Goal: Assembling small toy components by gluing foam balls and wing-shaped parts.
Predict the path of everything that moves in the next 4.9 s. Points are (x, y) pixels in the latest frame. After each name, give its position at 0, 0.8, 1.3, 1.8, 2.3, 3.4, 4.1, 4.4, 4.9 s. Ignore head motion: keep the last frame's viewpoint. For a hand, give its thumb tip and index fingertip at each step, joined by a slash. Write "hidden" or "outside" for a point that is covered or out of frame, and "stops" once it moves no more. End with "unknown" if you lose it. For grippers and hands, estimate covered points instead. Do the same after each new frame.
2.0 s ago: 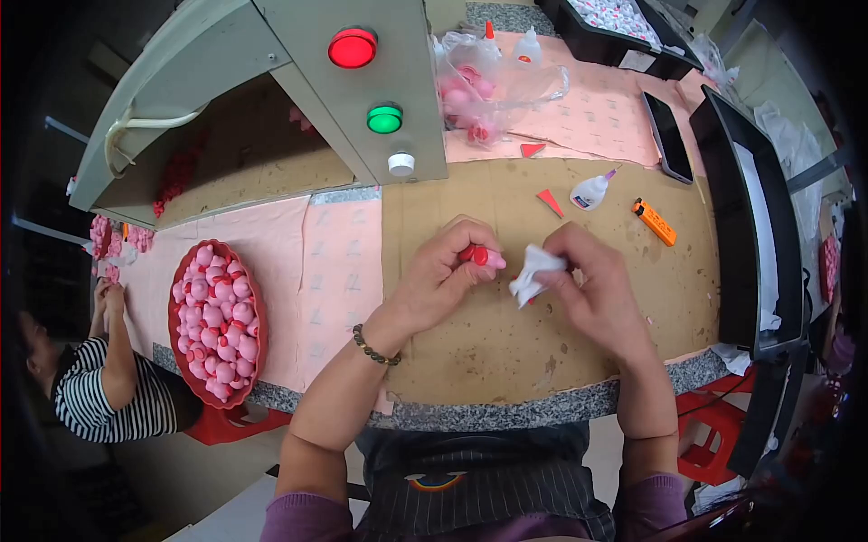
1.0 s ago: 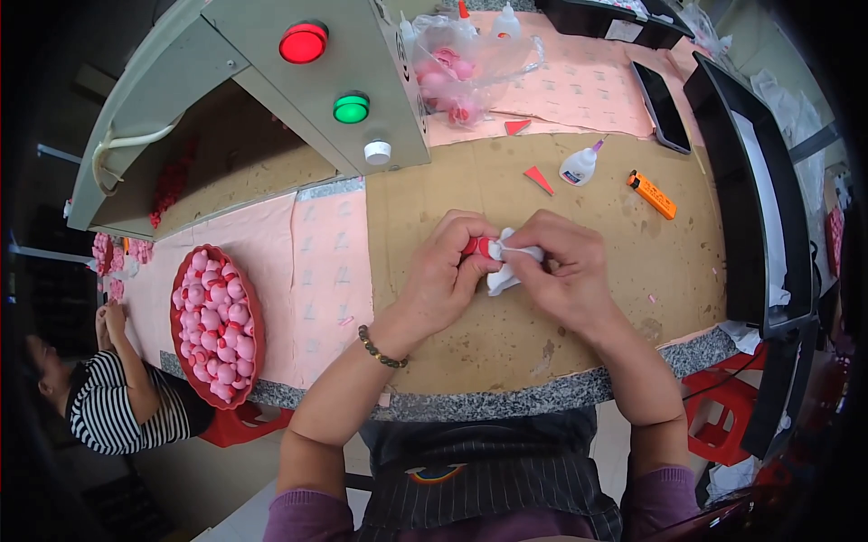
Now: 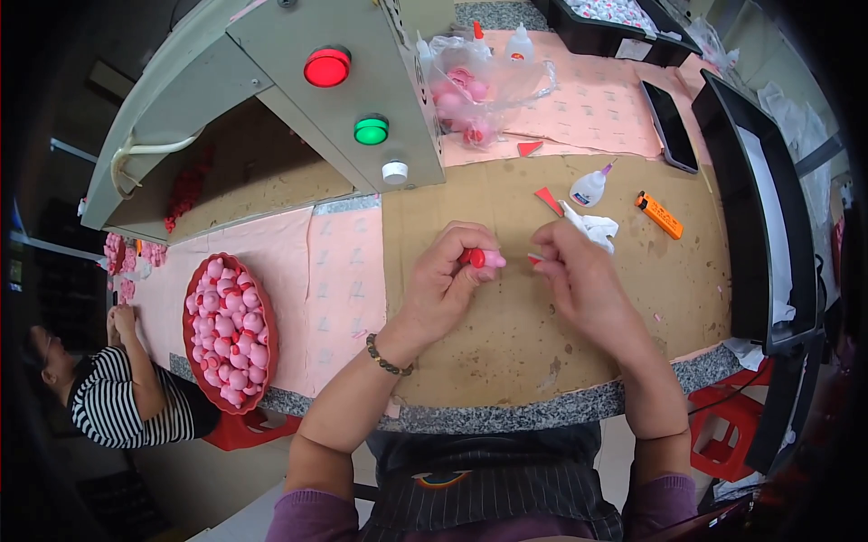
pink toy figure with red trim: (484, 259) (502, 284) (501, 280) (493, 272) (497, 277) (503, 277) (505, 287) (510, 273) (518, 284)
crumpled white tissue: (591, 228) (591, 228) (591, 228) (550, 235) (525, 240) (518, 306) stops
flat red triangular piece: (536, 262) (523, 296) (541, 284) (523, 309) stops
left hand: (488, 265)/(493, 255) (503, 292)/(512, 279) (508, 292)/(514, 278) (494, 280)/(505, 266) (503, 287)/(512, 275) (502, 290)/(508, 250) (507, 294)/(513, 274) (496, 279)/(501, 252) (503, 277)/(517, 254)
right hand: (543, 273)/(541, 261) (533, 283)/(528, 282) (560, 273)/(556, 267) (564, 246)/(558, 232) (545, 279)/(529, 268) (510, 294)/(515, 260) (521, 289)/(516, 276) (524, 275)/(513, 256) (521, 305)/(511, 256)

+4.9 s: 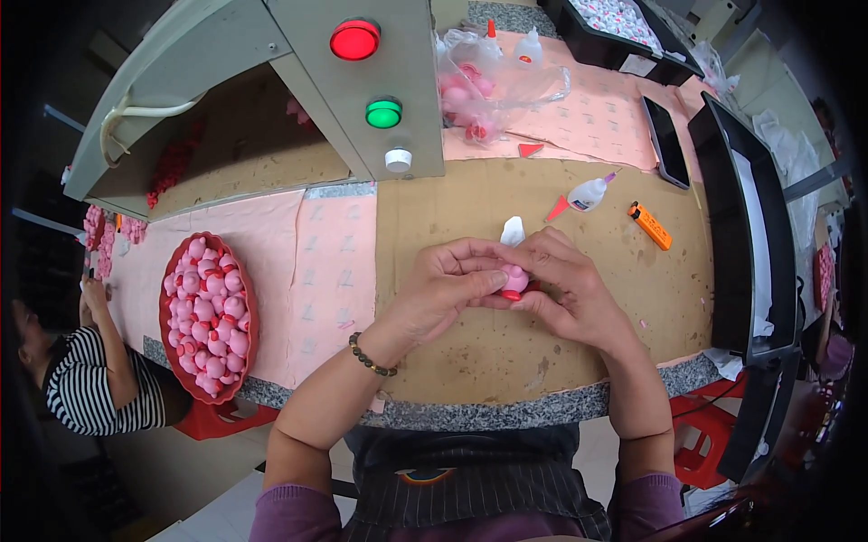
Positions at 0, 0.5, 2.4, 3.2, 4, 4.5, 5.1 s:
right hand: (514, 302)/(508, 253) (529, 285)/(518, 261) (526, 282)/(515, 269) (527, 282)/(516, 269) (522, 279)/(516, 268) stops

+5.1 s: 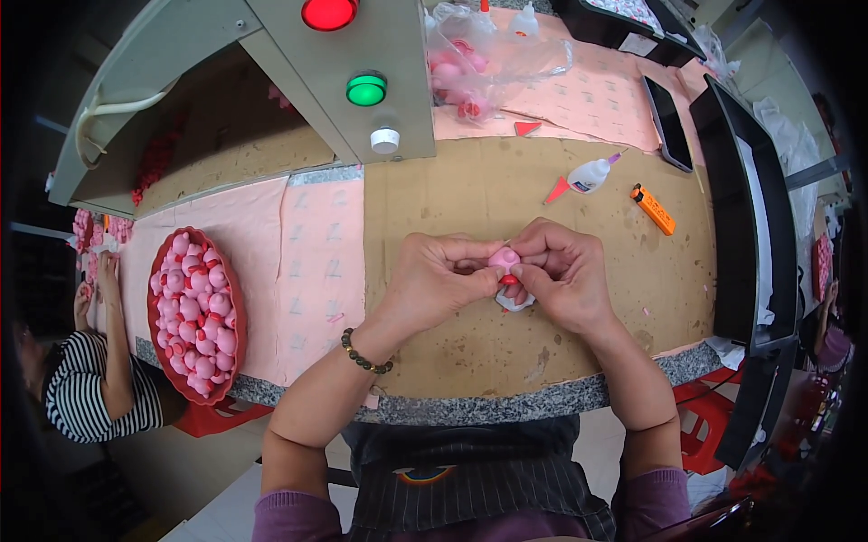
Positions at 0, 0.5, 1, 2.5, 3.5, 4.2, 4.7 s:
pink toy figure with red trim: (505, 263) (496, 254) (493, 253) (490, 245) (497, 255) stops
crumpled white tissue: (515, 298) (515, 298) (525, 222) stops
flat red triangular piece: (508, 307) (508, 307) (508, 307) (531, 255) (520, 240) (512, 248) (511, 245)
left hand: (498, 271)/(507, 250) (504, 283)/(504, 238) (502, 279)/(504, 236) (498, 270)/(499, 228) (497, 272)/(511, 239) stops
right hand: (517, 269)/(510, 259) (523, 256)/(516, 250) (544, 251)/(537, 241) (545, 256)/(548, 247) (536, 241)/(539, 244) (532, 246)/(526, 245) (530, 248)/(521, 248)

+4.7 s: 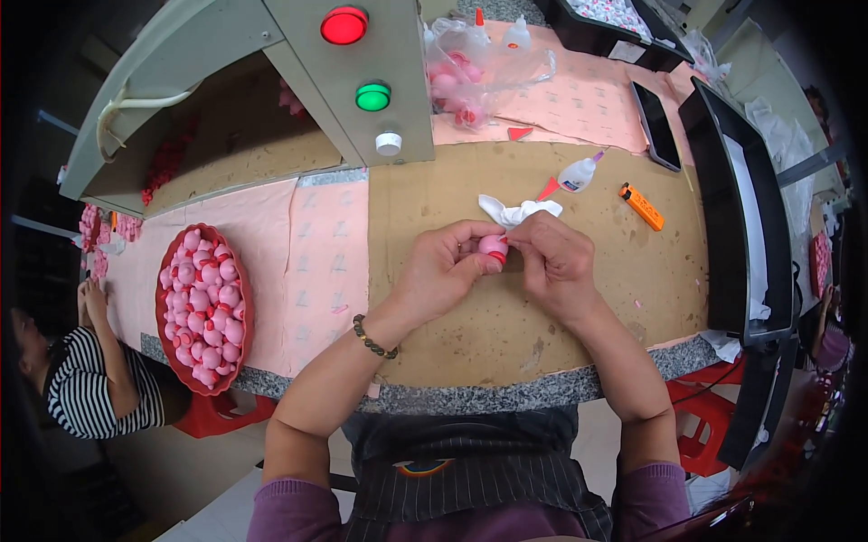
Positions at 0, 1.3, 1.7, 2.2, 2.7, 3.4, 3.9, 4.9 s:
flat red triangular piece: (505, 240) (521, 222) (502, 258) (507, 261) (502, 270) (523, 231) (511, 243) (495, 239)
left hand: (494, 262)/(504, 235) (501, 275)/(494, 233) (505, 278)/(506, 245) (494, 272)/(507, 252) (494, 273)/(506, 251) (488, 255)/(496, 239) (475, 254)/(490, 225) (490, 244)/(499, 218)
right hand: (523, 244)/(514, 243) (533, 223)/(525, 215) (512, 256)/(506, 252) (528, 251)/(527, 254) (517, 260)/(515, 261) (532, 234)/(522, 221) (517, 246)/(511, 235) (507, 240)/(505, 239)

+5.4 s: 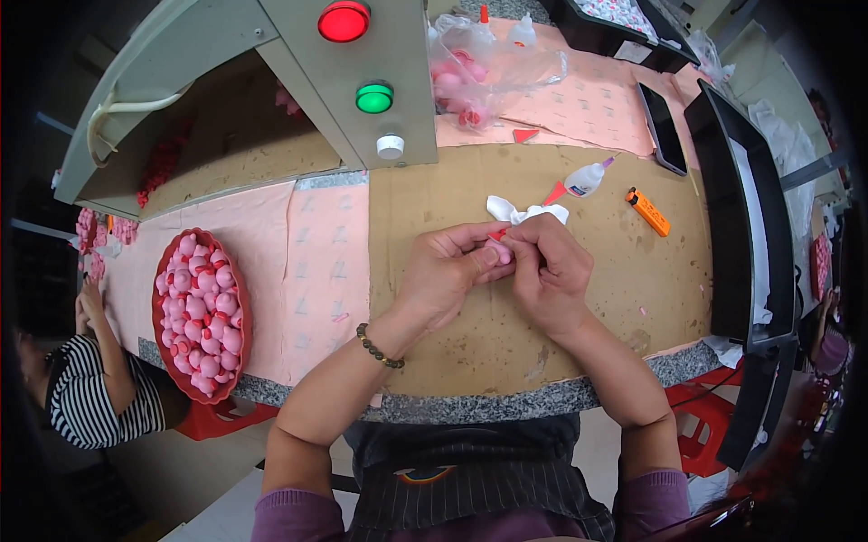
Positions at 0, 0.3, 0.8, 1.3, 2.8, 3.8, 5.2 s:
pink toy figure with red trim: (498, 249) (498, 247) (500, 238) (501, 240) (421, 226) (433, 225) (473, 245)
flat red triangular piece: (498, 236) (497, 235) (531, 222) (553, 233) hidden hidden hidden
left hand: (495, 250)/(507, 225) (492, 245)/(504, 220) (492, 239)/(507, 211) (501, 237)/(508, 216) (432, 224)/(447, 208) (475, 235)/(482, 221) (484, 244)/(490, 232)
right hand: (522, 232)/(518, 237) (516, 236)/(514, 239) (540, 226)/(534, 223) (549, 231)/(555, 223) (461, 235)/(476, 234) (462, 215)/(478, 216) (500, 236)/(500, 241)

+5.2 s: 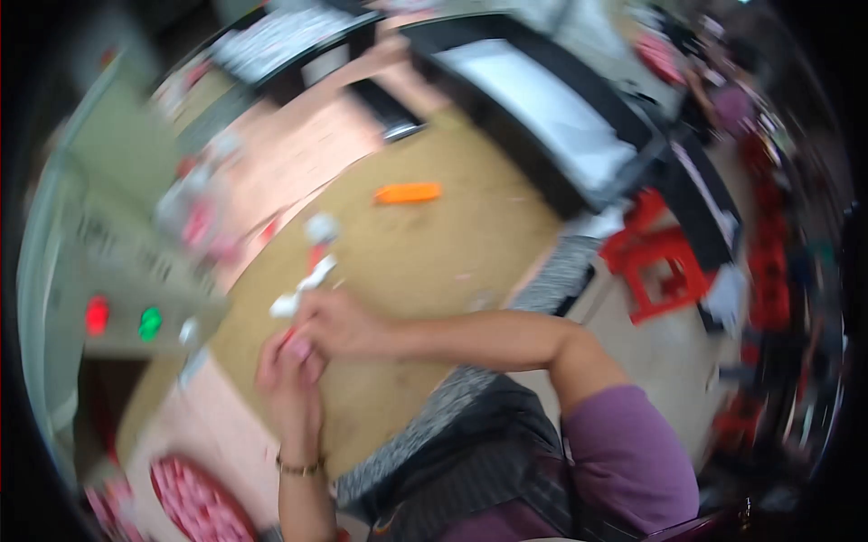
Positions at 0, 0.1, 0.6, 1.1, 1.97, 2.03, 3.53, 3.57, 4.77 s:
pink toy figure with red trim: (297, 344) (312, 331) (316, 333) (317, 332) (304, 333) (304, 332) (319, 325) (319, 323) (306, 317)
left hand: (303, 337)/(303, 324) (309, 335)/(310, 321) (307, 331)/(310, 319) (308, 332)/(315, 321) (299, 334)/(292, 308) (300, 333)/(293, 308) (316, 328)/(313, 304) (315, 328)/(314, 304) (300, 324)/(295, 304)
right hand: (309, 322)/(313, 324) (316, 307)/(322, 309) (315, 322)/(318, 326) (319, 317)/(324, 318) (324, 301)/(327, 300) (323, 304)/(326, 303) (321, 326)/(326, 330) (320, 323)/(325, 328) (330, 306)/(314, 301)

